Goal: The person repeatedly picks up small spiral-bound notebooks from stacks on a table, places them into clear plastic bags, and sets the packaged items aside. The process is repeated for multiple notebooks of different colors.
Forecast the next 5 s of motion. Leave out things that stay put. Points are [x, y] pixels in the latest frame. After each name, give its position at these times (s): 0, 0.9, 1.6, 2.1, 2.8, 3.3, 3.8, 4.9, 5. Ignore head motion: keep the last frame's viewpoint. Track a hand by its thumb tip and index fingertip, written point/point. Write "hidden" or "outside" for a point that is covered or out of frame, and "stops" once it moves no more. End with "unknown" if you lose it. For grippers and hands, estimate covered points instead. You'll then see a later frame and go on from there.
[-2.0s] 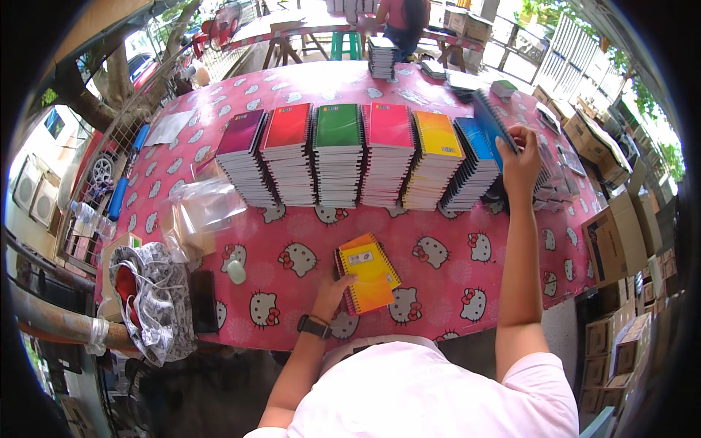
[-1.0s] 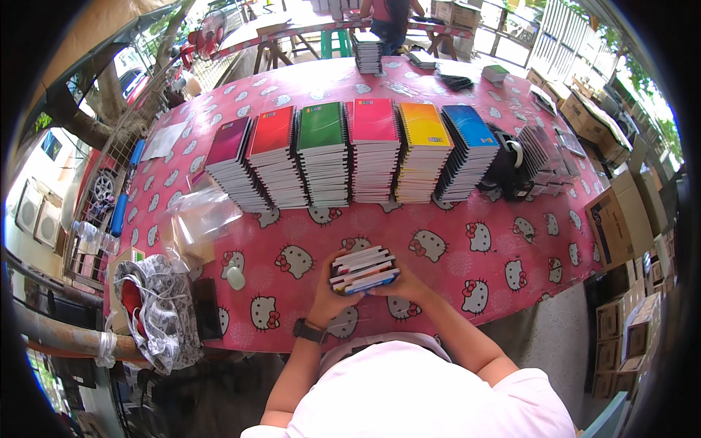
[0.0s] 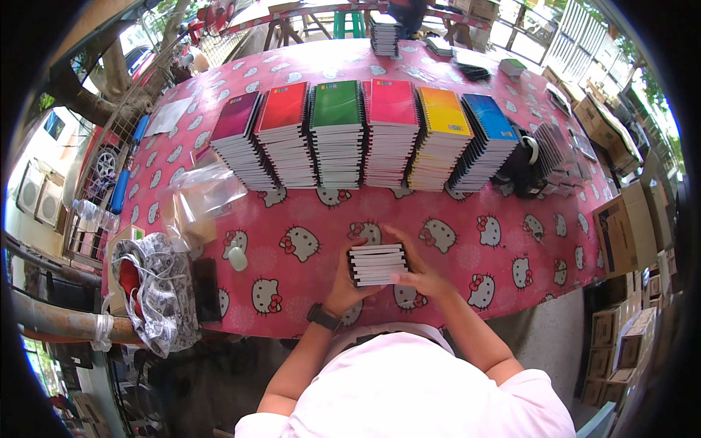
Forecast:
bundle of small spiral notebooks: [377, 265] [373, 244] [368, 238] [368, 243] [368, 244] [370, 241] [372, 229] [368, 251] [372, 251]
blue spiral notebook: [374, 261] [373, 244] [368, 236] [368, 243] [368, 243] [370, 240] [372, 228] [368, 249] [372, 249]
clear plastic wrapper: hidden [431, 238] [378, 251] [379, 260] [369, 245] [369, 238] [370, 230] [370, 248] [373, 248]
left hand: [384, 287]/[362, 240] [370, 229]/[359, 229] [364, 237]/[345, 222] [371, 247]/[348, 224] [367, 276]/[346, 235] [359, 260]/[334, 241] [371, 234]/[345, 223] [341, 247]/[339, 237] [346, 249]/[343, 239]
right hand: [395, 276]/[390, 226] [434, 246]/[435, 236] [372, 275]/[363, 254] [387, 289]/[398, 266] [381, 243]/[390, 225] [383, 246]/[388, 228] [382, 256]/[394, 223] [372, 256]/[387, 224] [376, 254]/[391, 222]

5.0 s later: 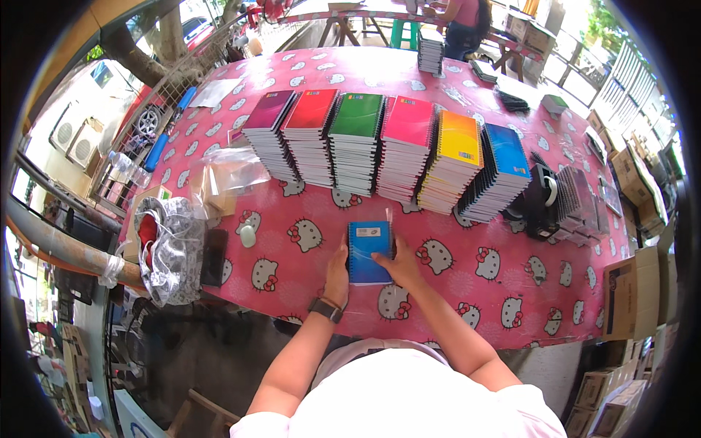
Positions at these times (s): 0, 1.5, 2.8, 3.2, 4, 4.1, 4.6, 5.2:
bundle of small spiral notebooks: [370, 253] [390, 249] [392, 254] stops
blue spiral notebook: [370, 252] [390, 248] [391, 253] stops
clear plastic wrapper: [371, 251] [392, 246] [392, 253] [393, 255] stops
left hand: [345, 245]/[347, 237] [383, 261]/[370, 236] [386, 276]/[392, 258] [375, 214]/[373, 212] [385, 260]/[377, 229] [386, 262]/[380, 231] [393, 268]/[390, 234] unknown
right hand: [373, 257]/[395, 231] [387, 268]/[417, 233] [374, 240]/[386, 241] [380, 241]/[387, 243] [398, 281]/[400, 229] [394, 283]/[397, 231] [413, 268]/[429, 219] [556, 219]/[556, 222]

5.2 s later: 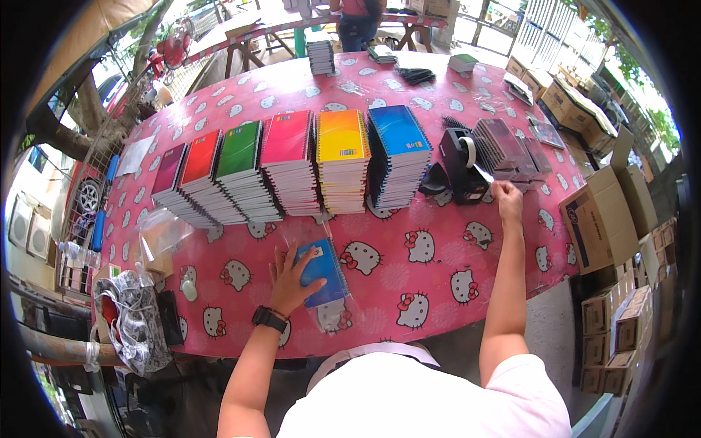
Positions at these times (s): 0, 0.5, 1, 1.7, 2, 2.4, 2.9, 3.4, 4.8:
bundle of small spiral notebooks: [322, 273] [324, 272] [327, 269] [312, 274] [321, 288] [315, 289] stops
clear plastic wrapper: [324, 277] [326, 277] [329, 274] [312, 272] [320, 283] [314, 285] stops
right hand: [489, 181]/[490, 183] [326, 256]/[337, 257] [359, 275]/[355, 256] [334, 290]/[330, 251] [334, 306]/[328, 264] [352, 308]/[346, 271] [353, 313]/[323, 300] [352, 322]/[317, 313] [362, 230]/[365, 234]

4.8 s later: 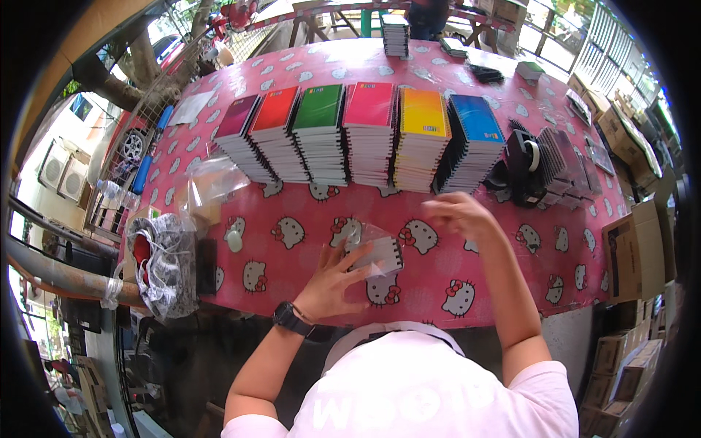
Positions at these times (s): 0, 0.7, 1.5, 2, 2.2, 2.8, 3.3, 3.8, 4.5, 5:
bundle of small spiral notebooks: [375, 257] [371, 257] [372, 260] [375, 263] [368, 265] [375, 262] [374, 267] [377, 264] [410, 248] [385, 260]
clear plastic wrapper: [372, 252] [371, 249] [372, 256] [375, 261] [369, 264] [375, 262] [374, 267] [377, 264] [410, 248] [386, 256]
left hand: [362, 306]/[381, 267] [376, 280]/[376, 252] [372, 270]/[367, 251] [388, 291]/[379, 260] [388, 293]/[374, 261] [400, 292]/[382, 260] [399, 288]/[382, 257] [395, 291]/[377, 251] [398, 271]/[369, 215] [391, 276]/[369, 229]
right hand: [432, 208]/[432, 212] [393, 268]/[392, 255] [383, 272]/[381, 253] [378, 243]/[379, 239] [437, 198]/[436, 192] [541, 203]/[540, 207] [377, 253]/[390, 243] [369, 245]/[379, 245] [407, 297]/[402, 277] [393, 281]/[392, 237]

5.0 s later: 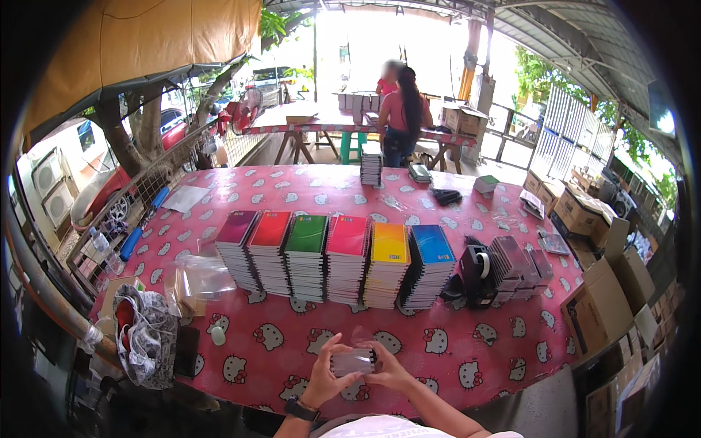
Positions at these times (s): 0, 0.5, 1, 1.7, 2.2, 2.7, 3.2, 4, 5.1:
left hand: [359, 374]/[340, 337] [353, 366]/[350, 361] [347, 358]/[344, 342] [347, 383]/[346, 371] [333, 393]/[341, 366] [328, 396]/[342, 367] [350, 340]/[347, 338] [328, 395]/[351, 373] [347, 401]/[357, 376]
right hand: [361, 379]/[359, 345] [374, 355]/[376, 343] [391, 343]/[388, 343] [369, 390]/[352, 371] [382, 394]/[350, 375] [378, 397]/[349, 378] [383, 397]/[350, 379] [394, 366]/[381, 351] [374, 339]/[379, 342]

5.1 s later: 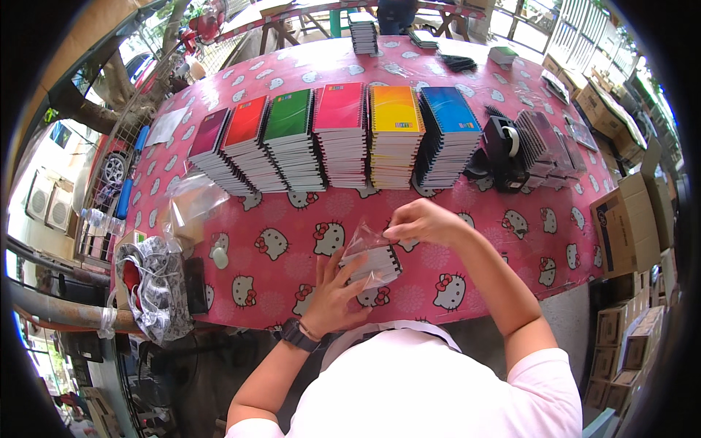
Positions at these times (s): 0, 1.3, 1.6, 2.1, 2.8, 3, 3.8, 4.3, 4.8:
clear plastic wrapper: [369, 257] [372, 266] [373, 263] [369, 266] [367, 260] [365, 258] [364, 266] stops
left hand: [365, 309]/[373, 279] [369, 266]/[370, 254] [366, 259]/[367, 251] [360, 271]/[359, 247] [364, 258]/[357, 235] [365, 257]/[361, 236] [359, 273]/[354, 252] [368, 288]/[361, 263] [382, 301]/[377, 265]
right hand: [388, 232]/[395, 234] [377, 253]/[373, 239] [378, 229]/[378, 216] [373, 255]/[367, 248] [373, 239]/[368, 225] [374, 254]/[365, 240] [367, 277]/[375, 264] [369, 256]/[365, 247] [524, 168]/[529, 171]

